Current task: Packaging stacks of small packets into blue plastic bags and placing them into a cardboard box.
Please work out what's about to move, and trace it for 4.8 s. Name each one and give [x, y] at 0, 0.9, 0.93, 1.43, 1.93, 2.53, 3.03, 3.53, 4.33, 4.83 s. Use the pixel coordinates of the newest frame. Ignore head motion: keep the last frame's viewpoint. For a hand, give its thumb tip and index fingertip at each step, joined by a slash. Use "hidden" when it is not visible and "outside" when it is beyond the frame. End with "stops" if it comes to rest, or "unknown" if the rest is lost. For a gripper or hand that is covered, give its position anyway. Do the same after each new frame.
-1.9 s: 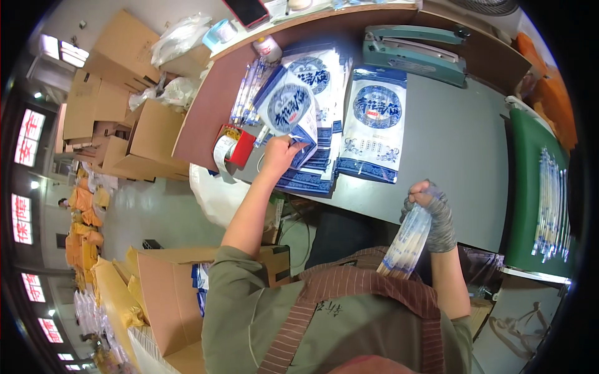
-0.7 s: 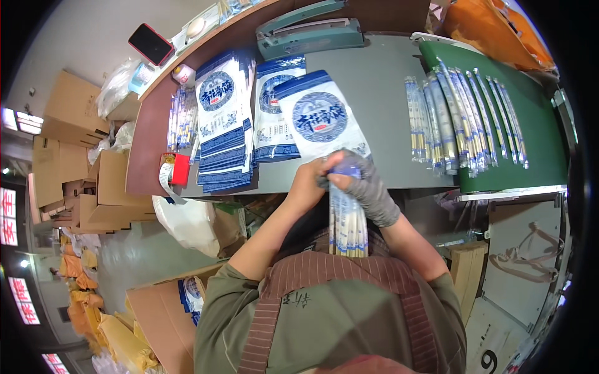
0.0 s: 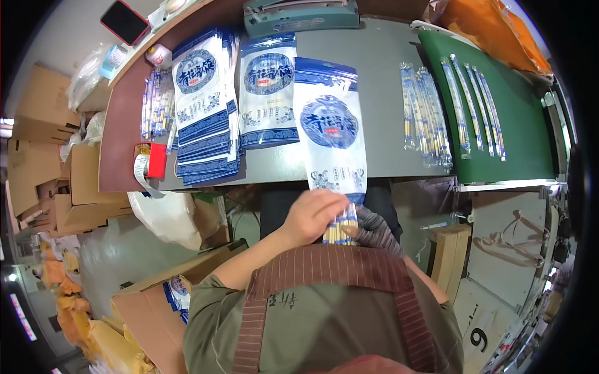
blue and white plastic bag: [330, 131] [356, 106] [336, 103] [271, 79] [268, 88] stops
blue and white plastic bag: [198, 84] [198, 84] [198, 84] [198, 84] [198, 84] [198, 84] [198, 84] [198, 84] [198, 84] [206, 113]
bundle of wrapped chopsticks: [435, 114] [435, 114] [435, 114] [435, 114] [435, 114] [386, 88] [353, 92] [322, 10] [239, 237] [205, 220]
left hand: [336, 217]/[348, 207] [275, 82]/[314, 49] [261, 70]/[293, 41] [242, 117]/[254, 109] [396, 130]/[379, 97] [371, 104]/[360, 72] [360, 73]/[336, 73] [383, 114]/[318, 31] [197, 153]/[199, 131] [214, 175]/[217, 158]
right hand: [347, 234]/[344, 212] [463, 83]/[429, 70] [424, 51]/[405, 55] [313, 115]/[301, 100] [427, 181]/[450, 168] [387, 148]/[404, 118] [360, 89]/[377, 80] [354, 77]/[369, 25] [320, 149]/[316, 152] [331, 144]/[326, 147]

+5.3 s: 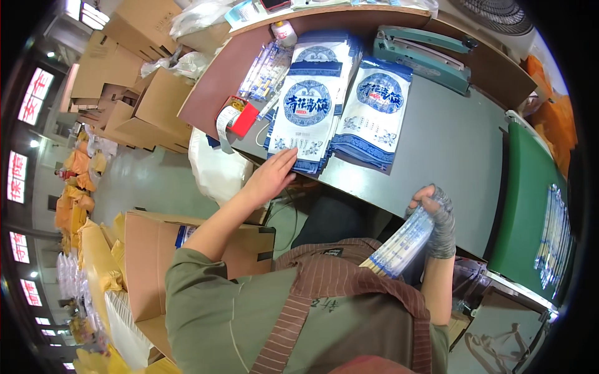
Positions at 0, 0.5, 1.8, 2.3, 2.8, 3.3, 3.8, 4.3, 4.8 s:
blue and white plastic bag: [304, 117] [310, 107] [428, 151] [435, 189] [451, 115] [382, 103] hidden hidden hidden
bundle of wrapped chopsticks: [401, 243] [413, 261] [407, 231] hidden hidden hidden hidden hidden hidden
stack of filled blue and white bags: hidden hidden hidden hidden hidden [379, 110] [405, 171] [243, 238] [182, 280]
left hand: [289, 172]/[296, 156] [343, 128]/[336, 130] [401, 210]/[416, 187] [388, 217]/[391, 210] [429, 7]/[439, 11] [346, 147]/[357, 134] [388, 225]/[392, 212] [186, 276]/[197, 252] [201, 272]/[194, 276]
right hand: [426, 199]/[418, 198] [439, 218]/[431, 214] [425, 218]/[455, 187] [422, 247]/[426, 222] [522, 71]/[514, 65] [392, 164]/[393, 147] [425, 164]/[397, 159] [240, 219]/[245, 213] [216, 243]/[211, 212]

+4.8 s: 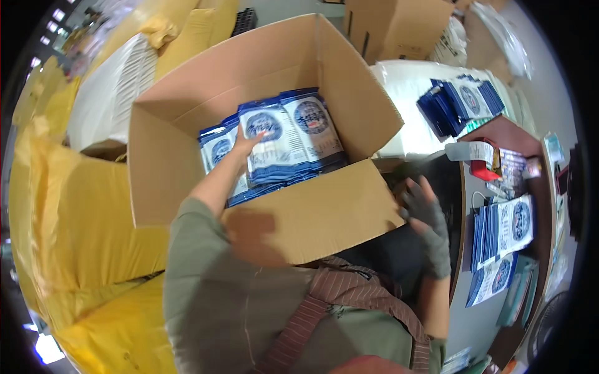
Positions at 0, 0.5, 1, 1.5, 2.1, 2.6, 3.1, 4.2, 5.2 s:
blue and white plastic bag: [513, 224] [513, 224] [513, 224] [513, 224] [513, 224] [513, 224] [513, 224] [491, 228] [473, 274]
bundle of wrapped chopsticks: [457, 361] [457, 361] [457, 361] [473, 337] [471, 314] [502, 325] [494, 343] [460, 340] [438, 343]
stack of filled blue and white bags: [273, 142] [336, 159] stops
left hand: [265, 136]/[246, 124] [283, 118]/[271, 102] [450, 345]/[468, 329] [462, 321]/[482, 314] [485, 294]/[485, 291] [505, 317]/[507, 301] [462, 338]/[466, 336] [456, 233]/[466, 235] [455, 310]/[457, 309]
right hand: [416, 223]/[422, 180] [413, 350]/[409, 350] [416, 363]/[416, 371] [435, 331]/[453, 332] [468, 333]/[461, 341] [504, 316]/[505, 310] [490, 333]/[503, 329] [469, 324]/[466, 318] [452, 321]/[453, 317]

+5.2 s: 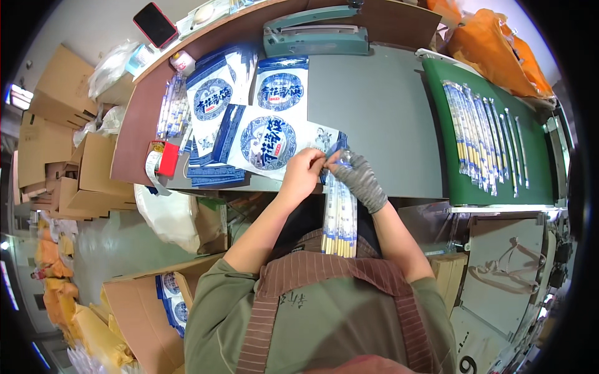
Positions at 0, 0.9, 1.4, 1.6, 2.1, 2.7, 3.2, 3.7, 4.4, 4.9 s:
blue and white plastic bag: [276, 143] [357, 108] [322, 51] [287, 57] [278, 102] stops
blue and white plastic bag: [213, 103] [213, 103] [213, 103] [213, 103] [213, 103] [213, 103] [213, 103] [213, 103] [200, 112] [206, 111]
bundle of wrapped chopsticks: [341, 208] [334, 117] hidden hidden hidden hidden hidden hidden hidden hidden
bundle of wrapped chopsticks: [475, 138] [475, 138] [475, 138] [475, 138] [475, 138] [390, 132] [394, 76] [351, 185] [322, 204] [326, 205]
left hand: [321, 160]/[322, 157] [304, 31]/[323, 2] [265, 26]/[250, 18] [242, 80]/[240, 72] [330, 172]/[329, 158] [391, 111]/[371, 99] [401, 112]/[356, 50] [373, 202]/[380, 203] [216, 153]/[213, 151] [225, 148]/[218, 148]
right hand: [331, 168]/[330, 163] [405, 92]/[383, 56] outside [319, 59]/[304, 44] [483, 141]/[492, 133] [393, 127]/[412, 112] [382, 81]/[395, 64] [357, 149]/[359, 108] [325, 163]/[321, 166] [330, 164]/[327, 167]

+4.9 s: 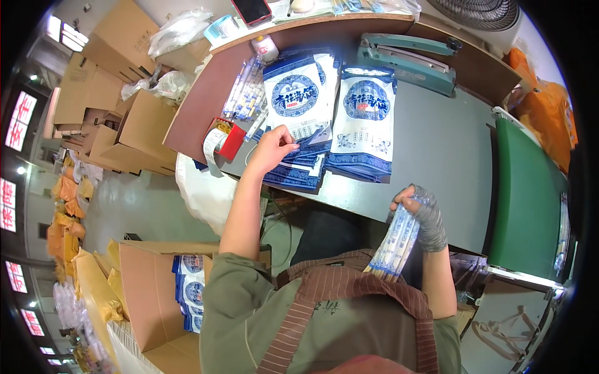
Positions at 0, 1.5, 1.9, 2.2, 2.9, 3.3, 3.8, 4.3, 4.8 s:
blue and white plastic bag: [298, 108] [426, 158] [436, 187] [407, 219] [424, 218] [467, 164] [366, 99] [375, 114] hidden
bundle of wrapped chopsticks: [396, 239] [421, 244] [399, 254] [385, 279] [392, 286] hidden hidden hidden hidden
stack of filled blue and white bags: hidden hidden hidden hidden hidden hidden hidden [365, 134] [354, 188]
left hand: [296, 148]/[288, 146] [407, 198]/[408, 194] [407, 215]/[413, 209] [381, 267]/[394, 262] [376, 264]/[384, 258] [462, 99]/[467, 99] [340, 137]/[344, 122] [352, 114]/[356, 107] [327, 312]/[310, 288]
right hand: [407, 201]/[401, 200] [422, 196]/[419, 193] [398, 225]/[403, 214] [390, 278]/[391, 265] [406, 276]/[415, 255] [538, 161]/[522, 132] [400, 135]/[389, 116] [421, 156]/[406, 151] [340, 192]/[326, 202]

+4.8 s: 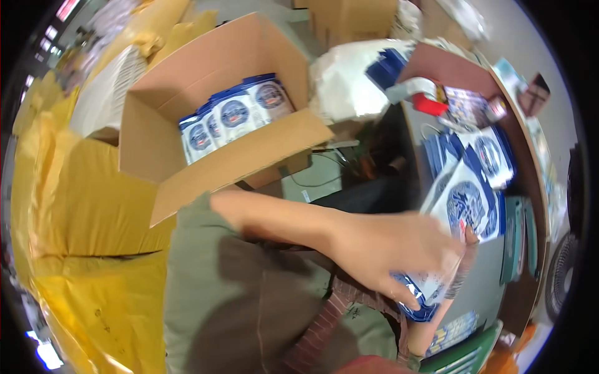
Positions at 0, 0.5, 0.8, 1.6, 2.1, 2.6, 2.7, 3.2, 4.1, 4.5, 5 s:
bundle of wrapped chopsticks: [451, 334] [451, 334] [451, 334] [451, 334] [451, 334] [458, 331] [462, 329] [468, 314] [505, 283] [459, 276] [461, 282]
stack of filled blue and white bags: [449, 234] [205, 122] [199, 153] [196, 150] [224, 129] [224, 129] [224, 129] [224, 129] [224, 129] [224, 129] hidden
left hand: [406, 277]/[425, 250] [197, 119]/[210, 120] [199, 148]/[196, 152] [202, 142]/[185, 134] [226, 65]/[218, 54] [455, 321]/[475, 303] [447, 323]/[471, 310] [460, 313]/[474, 298] [457, 291]/[474, 283] [443, 244]/[442, 241] [429, 165]/[444, 165]
right hand: [471, 230]/[447, 218] [295, 110]/[300, 92] [409, 179]/[412, 162] [414, 297]/[426, 278] [391, 361]/outside [420, 322]/[436, 337] [421, 318]/[439, 332] [452, 313]/[457, 325] [490, 271]/[508, 283] [452, 265]/[449, 261] [458, 275]/[453, 270]

